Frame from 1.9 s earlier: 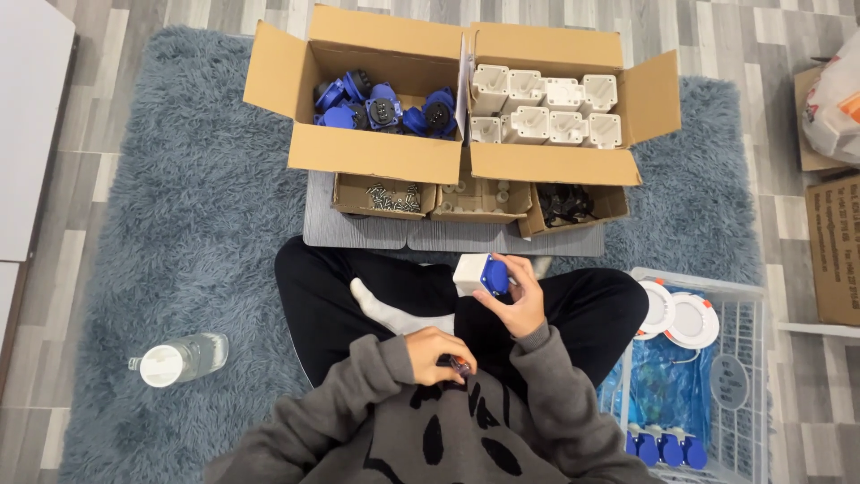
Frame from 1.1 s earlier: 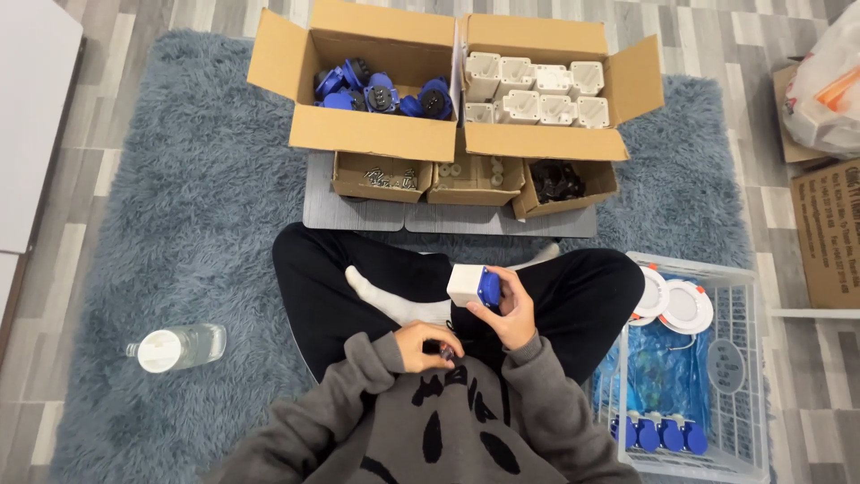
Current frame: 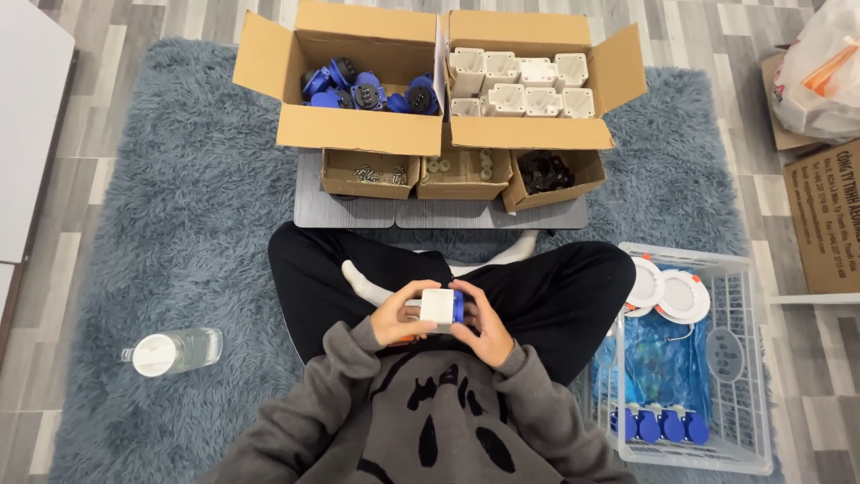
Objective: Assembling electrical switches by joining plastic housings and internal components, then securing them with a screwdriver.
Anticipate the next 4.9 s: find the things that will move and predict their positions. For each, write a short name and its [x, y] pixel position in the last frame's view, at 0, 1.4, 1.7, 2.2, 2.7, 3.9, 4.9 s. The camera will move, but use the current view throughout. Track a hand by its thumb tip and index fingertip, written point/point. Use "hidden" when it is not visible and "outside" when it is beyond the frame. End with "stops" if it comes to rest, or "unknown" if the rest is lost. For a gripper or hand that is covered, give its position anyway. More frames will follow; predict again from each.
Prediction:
white socket housing with blue cap: [442, 307] [453, 332] [459, 330] [462, 328] [467, 331] [466, 328] [460, 334]
left hand: [433, 324]/[437, 283] [448, 344]/[447, 302] [457, 360]/[454, 303] [460, 355]/[456, 304] [460, 354]/[458, 308] [459, 357]/[453, 302] [456, 362]/[448, 300]
right hand: [449, 326]/[455, 281] [450, 359]/[464, 305] [465, 341]/[468, 305] [476, 330]/[470, 301] [465, 345]/[466, 304] [464, 344]/[472, 305] [458, 363]/[470, 307]

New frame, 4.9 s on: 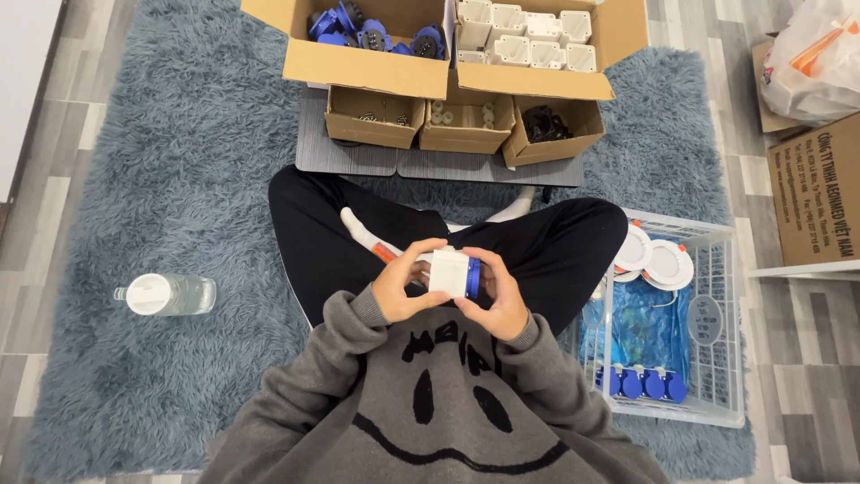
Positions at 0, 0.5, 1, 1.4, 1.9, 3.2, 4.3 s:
white socket housing with blue cap: [454, 274] [457, 275] [458, 272] [452, 270] [454, 267] [449, 266] [651, 286]
left hand: [449, 299]/[444, 240] [450, 300]/[446, 246] [454, 302]/[455, 251] [437, 266]/[448, 249] [452, 291]/[451, 251] [445, 276]/[441, 247] [441, 269]/[448, 247]
right hand: [450, 303]/[465, 249] [455, 296]/[463, 256] [469, 279]/[465, 251] [454, 292]/[457, 264] [471, 273]/[466, 242] [452, 294]/[462, 247] [636, 306]/[667, 278]

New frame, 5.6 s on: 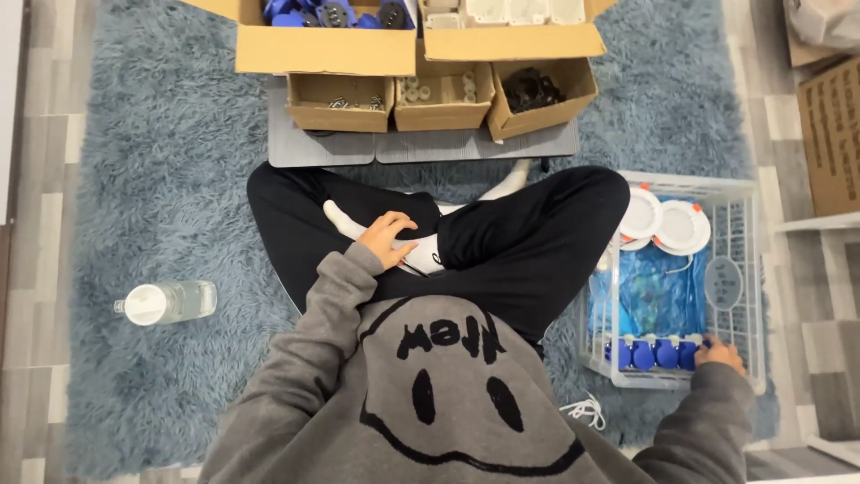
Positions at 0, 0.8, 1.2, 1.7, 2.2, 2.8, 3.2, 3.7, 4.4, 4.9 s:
blue socket insert with black core: hidden hidden hidden outside outside [428, 157] [432, 162] [436, 157] [433, 157] [437, 149]
black rubber gasket: hidden hidden hidden hidden hidden hidden hidden hidden [538, 94] [454, 162]
left hand: [414, 245]/[414, 227] outside [346, 15]/outside [327, 11]/outside outside [426, 165]/[425, 130] [441, 180]/[431, 144] [447, 170]/[439, 142] [443, 166]/[434, 141] [439, 164]/[438, 151]
right hand: [700, 346]/[705, 332] [574, 179]/[585, 170] [570, 171]/[583, 166] [573, 166]/[584, 164] [570, 163]/[582, 162] [521, 88]/[521, 89] [517, 85]/[532, 88] [518, 94]/[532, 89] [550, 98]/[542, 90] [473, 168]/[472, 157]

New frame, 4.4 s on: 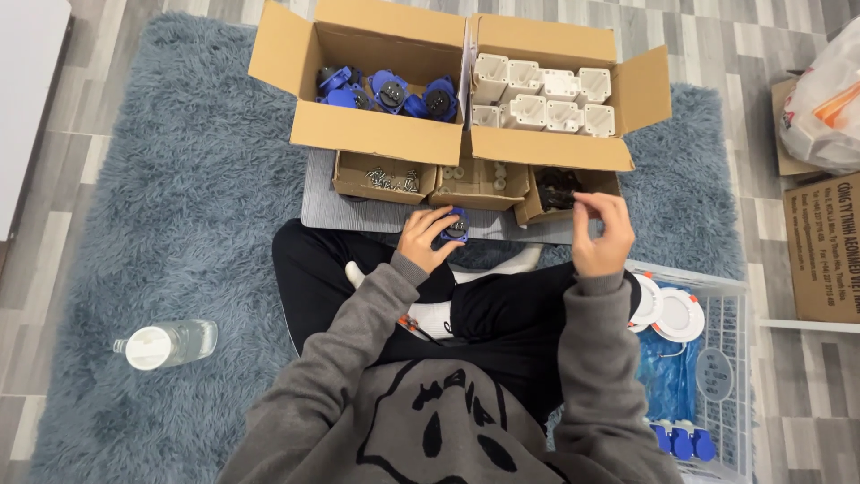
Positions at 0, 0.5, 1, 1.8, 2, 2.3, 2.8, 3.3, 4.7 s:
blue socket insert with black core: [453, 226] [458, 219] [458, 219] [458, 219] [458, 219] [458, 219] [458, 223] [460, 224] [467, 246]
black rubber gasket: [570, 198] [482, 247] [475, 258] [464, 215] [463, 215] [463, 217] [462, 222] [463, 224] [470, 247]
left hand: [464, 239]/[459, 216] [469, 249]/[470, 238] [460, 256]/[467, 254] [452, 215]/[456, 217] [451, 216]/[454, 218] [449, 218]/[453, 220] [453, 222]/[455, 226] [452, 230]/[454, 233] [469, 256]/[463, 230]
right hand: [580, 203]/[574, 195] [498, 252]/[497, 241] [485, 262]/[484, 257] [477, 220]/[473, 217] [477, 219]/[473, 217] [477, 220]/[473, 219] [471, 228]/[472, 225] [474, 229]/[471, 230] [483, 236]/[483, 232]

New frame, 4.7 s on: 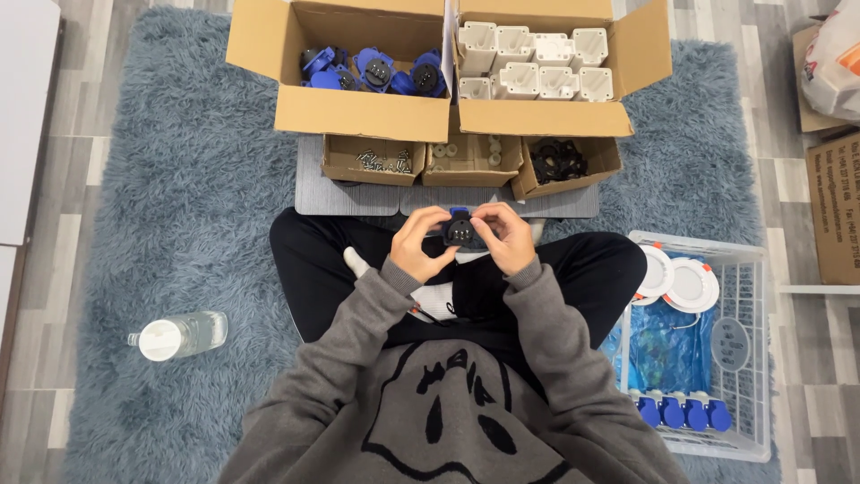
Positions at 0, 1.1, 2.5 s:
blue socket insert with black core: [460, 230] [471, 243] [468, 245]
black rubber gasket: [460, 233] [471, 247] [466, 248]
left hand: [458, 242]/[450, 217] [472, 258]/[461, 223] [471, 263]/[458, 218]
right hand: [473, 220]/[473, 216] [485, 229]/[486, 225] [487, 232]/[486, 225]

